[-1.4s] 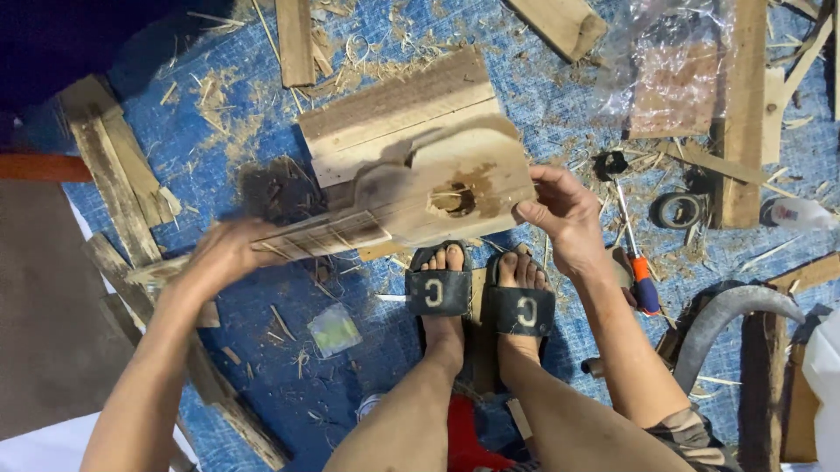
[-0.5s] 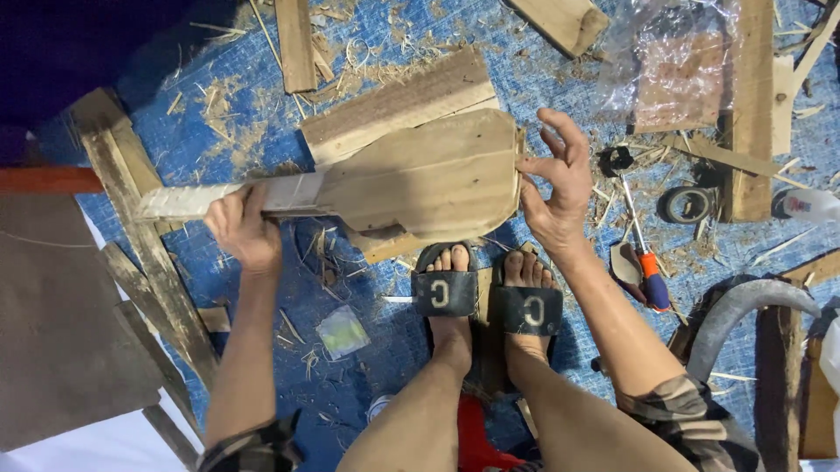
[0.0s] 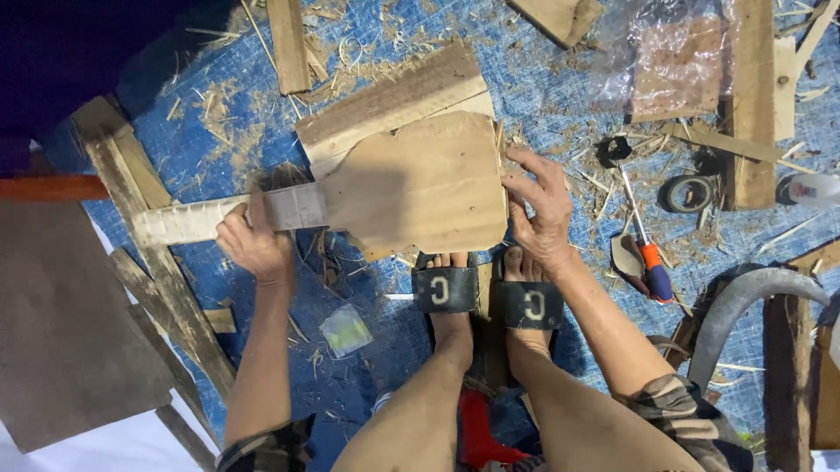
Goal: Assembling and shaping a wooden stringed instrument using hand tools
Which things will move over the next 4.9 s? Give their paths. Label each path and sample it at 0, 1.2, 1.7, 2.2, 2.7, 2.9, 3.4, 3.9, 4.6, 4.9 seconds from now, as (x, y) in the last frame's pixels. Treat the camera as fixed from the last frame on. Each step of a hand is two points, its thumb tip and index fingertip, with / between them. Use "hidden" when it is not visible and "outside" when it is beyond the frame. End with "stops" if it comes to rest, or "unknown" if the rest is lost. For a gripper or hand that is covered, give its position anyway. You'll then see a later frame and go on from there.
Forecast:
left hand: (259, 207)/(260, 192) (474, 207)/(456, 147) (504, 132)/(498, 121) (505, 141)/(497, 134) (505, 134)/(498, 141) (502, 129)/(492, 142) (508, 138)/(489, 137) (486, 137)/(478, 113) (354, 200)/(374, 189) (248, 196)/(254, 151)
right hand: (507, 187)/(498, 177) (515, 144)/(503, 123) (512, 168)/(513, 133) (518, 169)/(520, 131) (504, 215)/(513, 163) (498, 217)/(509, 165) (507, 209)/(508, 187) (486, 223)/(500, 187) stops

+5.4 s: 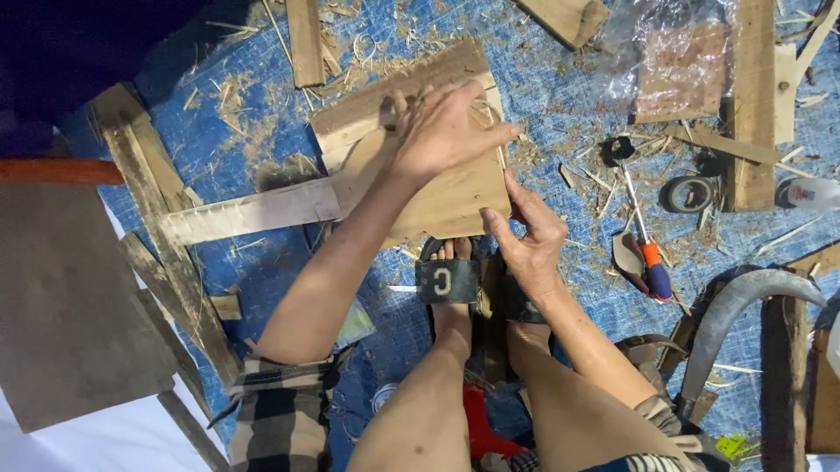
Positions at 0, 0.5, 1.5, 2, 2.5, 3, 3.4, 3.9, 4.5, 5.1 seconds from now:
small wooden guitar: (367, 181) (366, 181) (359, 190) (354, 186) (362, 179) (370, 177) (368, 179) (372, 155) (405, 193) (408, 194)
short wooden peg: hidden hidden hidden hidden (483, 146) (481, 137) (463, 142) hidden hidden (524, 148)
thin wire string: hidden hidden hidden hidden hidden hidden (74, 254) (107, 255) (465, 155) (481, 162)
left hand: (522, 126)/(486, 82) (503, 141)/(486, 121) (437, 204)/(453, 190) (430, 210)/(446, 187) (395, 214)/(420, 172) (358, 206)/(409, 158) (370, 202)/(413, 154) (389, 166)/(392, 130) (434, 159)/(442, 99) (450, 154)/(454, 95)
right hand: (489, 210)/(508, 173) (493, 221)/(523, 169) (479, 206)/(496, 172) (511, 179)/(532, 126) (471, 168)/(452, 123) (479, 157)/(491, 126) (466, 146)/(473, 141) (509, 148)/(497, 97) (542, 176)/(533, 132) (526, 171)/(534, 147)

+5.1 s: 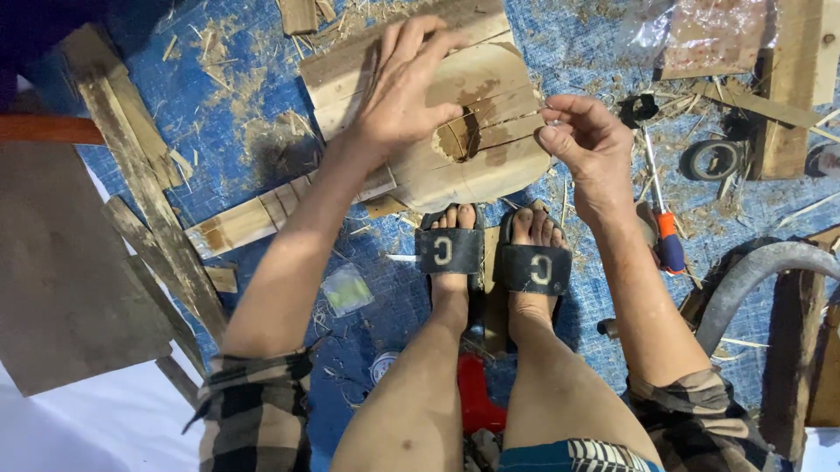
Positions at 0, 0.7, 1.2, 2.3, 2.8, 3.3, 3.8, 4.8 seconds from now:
small wooden guitar: (409, 157) (371, 165) (362, 169) (379, 158) stops
short wooden peg: (541, 105) (541, 113) (546, 116) hidden hidden (560, 146) hidden hidden
thin wire string: (492, 121) (510, 117) (501, 115) (476, 104) (450, 126) (549, 144) (405, 113) (471, 172)
left hand: (457, 112)/(464, 41) (490, 104)/(477, 93) (464, 101)/(461, 110) (417, 132)/(420, 132) (382, 167)/(384, 165) (541, 140)/(556, 125) (381, 64)/(396, 66) (495, 181)/(496, 100)
right hand: (542, 131)/(552, 104) (540, 129)/(547, 105) (548, 103)/(548, 98) (688, 16)/(693, 20) (662, 87)/(657, 90) (595, 152)/(573, 157) (577, 280)/(568, 287) (554, 128)/(558, 127)

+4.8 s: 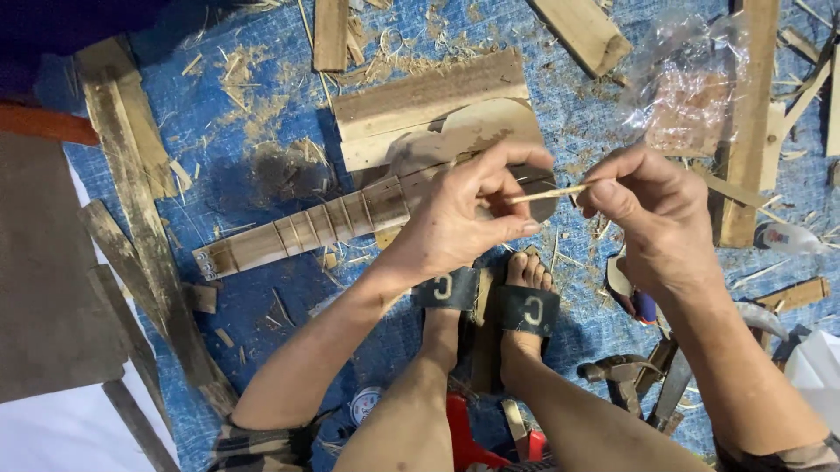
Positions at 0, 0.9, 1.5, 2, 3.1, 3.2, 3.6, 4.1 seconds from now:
thin wooden stick: (558, 193) (589, 183) (560, 236) (559, 233) (563, 190) (563, 191) (571, 189) (567, 158)
thin wire string: (518, 216) hidden hidden hidden (549, 197) (551, 198) (554, 199) (529, 163)
left hand: (538, 226)/(550, 160) (541, 244)/(536, 199) (550, 247)/(554, 242) (546, 247)/(547, 218) (543, 188)/(533, 132) (553, 195)/(555, 160) (540, 202)/(544, 194) (506, 173)/(508, 172)
right hand: (591, 188)/(591, 187) (632, 193)/(642, 196) (586, 223)/(576, 226) (557, 246)/(553, 250) (564, 210)/(561, 199) (560, 210)/(557, 202) (568, 203)/(569, 202) (566, 163)/(567, 166)

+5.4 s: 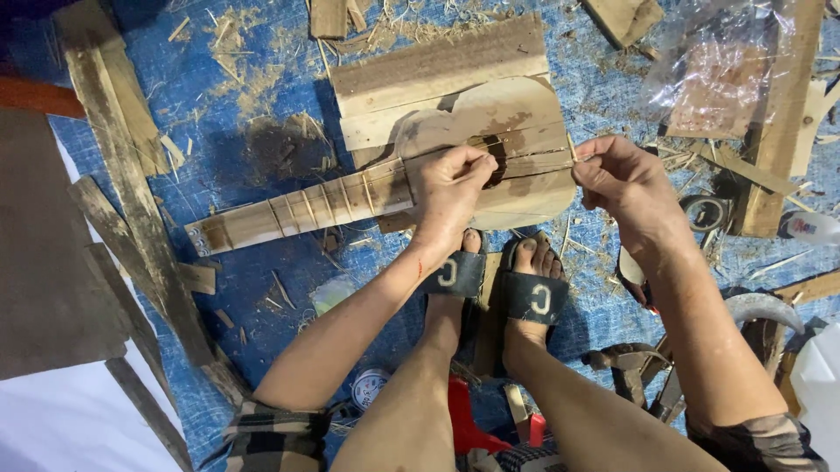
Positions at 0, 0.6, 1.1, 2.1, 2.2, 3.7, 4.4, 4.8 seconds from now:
small wooden guitar: (409, 180) (409, 180) (407, 182) (398, 182) (396, 184) (380, 186) stops
thin wooden stick: (574, 155) (574, 163) (574, 170) (570, 183) (569, 183) (573, 145) (562, 144) (565, 151)
thin wire string: (528, 157) (533, 158) (527, 161) (512, 161) (509, 162) (504, 144) (502, 144) (502, 157)
left hand: (492, 159)/(496, 165) (501, 162)/(504, 159) (490, 165)/(491, 162) (468, 178)/(472, 182) (466, 179)/(469, 184) (458, 158)/(450, 168) (452, 157)/(448, 165) (452, 163)/(448, 170)
right hand: (575, 166)/(577, 158) (572, 170)/(570, 165) (569, 174)/(565, 162) (552, 189)/(563, 167) (552, 188)/(564, 166) (570, 147)/(582, 130) (565, 149)/(571, 133) (569, 163)/(572, 146)

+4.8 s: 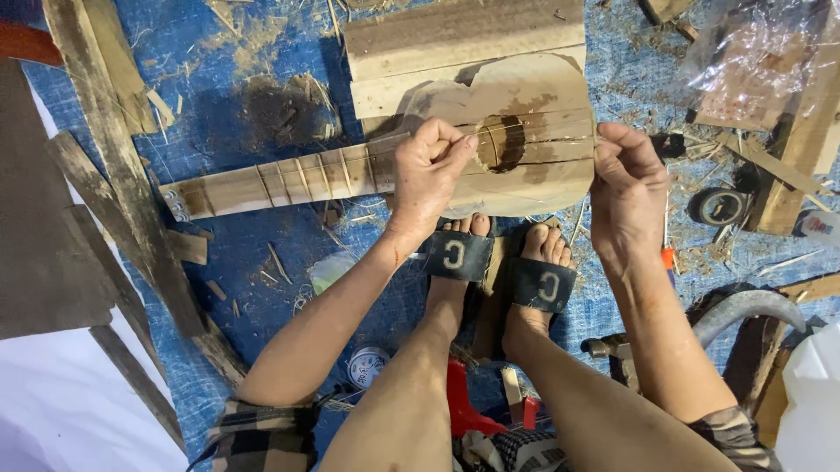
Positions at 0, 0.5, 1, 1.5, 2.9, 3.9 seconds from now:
small wooden guitar: (391, 164) (395, 163) (396, 163) (386, 166) (402, 164) (422, 155)
thin wooden stick: (595, 135) (592, 144) (591, 148) (577, 145) hidden hidden
thin wire string: (528, 138) (528, 144) (530, 144) (513, 147) (437, 153) (384, 169)
left hand: (473, 141)/(468, 148) (475, 143)/(470, 152) (474, 142)/(467, 150) (463, 153)/(458, 161) (314, 170)/(307, 178) (186, 199)/(178, 211)
right hand: (598, 148)/(603, 130) (597, 153)/(600, 138) (584, 153)/(590, 138) (562, 151)/(577, 138) (572, 150)/(584, 139) (571, 157)/(580, 146)

